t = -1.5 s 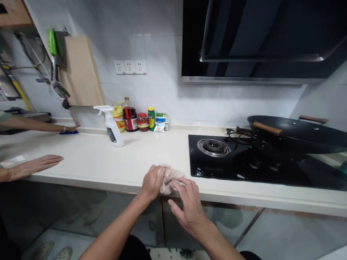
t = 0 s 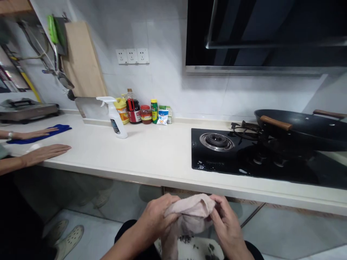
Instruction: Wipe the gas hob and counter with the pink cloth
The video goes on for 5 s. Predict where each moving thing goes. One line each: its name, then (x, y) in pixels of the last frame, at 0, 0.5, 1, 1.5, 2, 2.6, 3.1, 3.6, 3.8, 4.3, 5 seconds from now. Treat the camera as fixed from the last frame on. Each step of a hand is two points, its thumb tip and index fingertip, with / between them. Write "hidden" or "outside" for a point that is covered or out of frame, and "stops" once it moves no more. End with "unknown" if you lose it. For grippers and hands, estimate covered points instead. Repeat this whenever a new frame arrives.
pink cloth: (189, 213) (167, 180) (154, 184) (162, 205) (163, 204) (141, 218) (130, 208) (158, 200) (149, 177) (146, 175) (179, 179)
left hand: (177, 210)/(183, 204) (158, 170)/(159, 167) (146, 175)/(148, 161) (162, 195)/(165, 190) (165, 185)/(166, 196) (147, 198)/(153, 182) (132, 204)/(135, 195) (135, 206)/(133, 207) (127, 166)/(123, 169) (143, 183)/(142, 171) (166, 183)/(166, 168)
right hand: (210, 206)/(206, 200) (176, 183)/(175, 169) (163, 185)/(160, 172) (176, 176)/(171, 176) (177, 170)/(172, 172) (143, 176)/(144, 170) (133, 193)/(124, 182) (189, 171)/(183, 166) (190, 169)/(183, 167) (166, 172)/(165, 168) (189, 188)/(187, 178)

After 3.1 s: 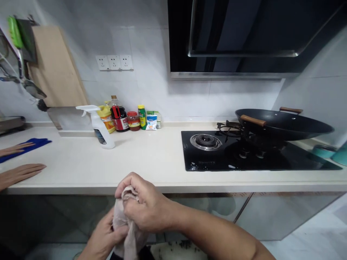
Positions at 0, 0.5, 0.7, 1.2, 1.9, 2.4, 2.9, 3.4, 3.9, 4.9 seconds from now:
pink cloth: (128, 225) (156, 211) (144, 188) (140, 186) (174, 185) (250, 186) (256, 182) (162, 183) (154, 179) (273, 180)
left hand: (128, 221)/(130, 210) (132, 222)/(129, 224) (119, 180)/(114, 184) (137, 195)/(136, 182) (162, 192)/(161, 176) (236, 196)/(239, 182) (242, 191)/(246, 180) (146, 189)/(147, 177) (149, 192)/(148, 174) (266, 193)/(265, 181)
right hand: (130, 208)/(119, 197) (185, 175)/(179, 171) (186, 173)/(179, 172) (162, 180)/(160, 176) (186, 193)/(183, 182) (267, 183)/(259, 178) (269, 177)/(266, 171) (171, 192)/(173, 176) (168, 189)/(167, 179) (295, 176)/(287, 172)

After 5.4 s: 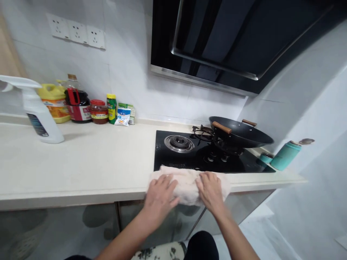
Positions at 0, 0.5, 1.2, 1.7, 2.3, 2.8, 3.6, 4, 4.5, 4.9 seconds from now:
pink cloth: (188, 185) (106, 185) (205, 184) (222, 183) (134, 190) (174, 187) (229, 175) (227, 175) (191, 182) (155, 184)
left hand: (178, 195)/(177, 183) (92, 190)/(94, 178) (199, 208)/(198, 182) (213, 196)/(214, 182) (121, 194)/(121, 179) (155, 200)/(160, 184) (224, 199)/(226, 178) (224, 196)/(222, 180) (182, 199)/(184, 186) (142, 194)/(142, 183)
right hand: (198, 179)/(199, 176) (112, 199)/(124, 175) (221, 179)/(216, 177) (229, 178)/(229, 176) (130, 200)/(141, 182) (194, 191)/(190, 180) (246, 163)/(241, 158) (228, 165)/(231, 160) (194, 173)/(198, 163) (154, 174)/(156, 164)

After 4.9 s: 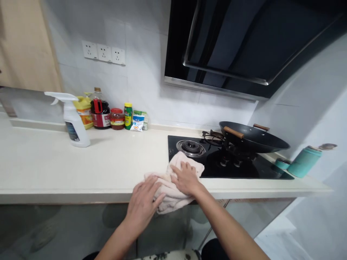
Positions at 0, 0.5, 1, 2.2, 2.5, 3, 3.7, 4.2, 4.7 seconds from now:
pink cloth: (172, 186) (156, 186) (229, 185) (172, 188) (202, 181) (208, 181) (195, 183) (173, 176) (168, 160)
left hand: (162, 193)/(162, 184) (145, 192)/(140, 180) (224, 201)/(220, 184) (159, 191)/(158, 181) (188, 193)/(188, 179) (198, 195)/(198, 183) (151, 152)/(150, 153) (131, 174)/(133, 171) (119, 172)/(118, 168)
right hand: (171, 175)/(172, 167) (164, 188)/(165, 183) (242, 177)/(239, 180) (186, 178)/(182, 177) (216, 159)/(213, 155) (213, 172)/(211, 166) (194, 163)/(192, 156) (171, 151)/(172, 143) (162, 145)/(165, 141)

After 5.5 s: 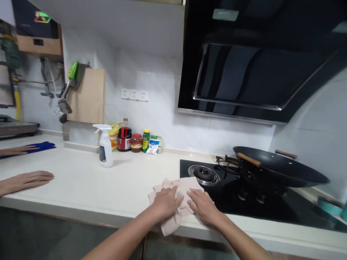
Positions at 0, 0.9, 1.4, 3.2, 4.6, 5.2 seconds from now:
pink cloth: (178, 200) (182, 192) (174, 205) (176, 166) (180, 199) (177, 169)
left hand: (182, 196)/(177, 187) (197, 185)/(183, 174) (188, 202)/(182, 189) (186, 162)/(180, 161) (196, 192)/(181, 182) (187, 163)/(180, 162)
right hand: (188, 200)/(185, 193) (222, 207)/(219, 201) (221, 210)/(219, 202) (224, 214)/(221, 204) (221, 211)/(220, 204) (223, 217)/(220, 205)

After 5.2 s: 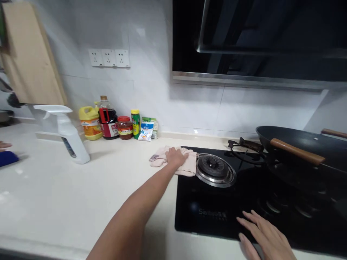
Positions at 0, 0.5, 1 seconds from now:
pink cloth: (175, 160) (175, 158) (166, 219)
left hand: (188, 153)/(179, 151) (188, 152)/(180, 149) (186, 206)/(175, 192)

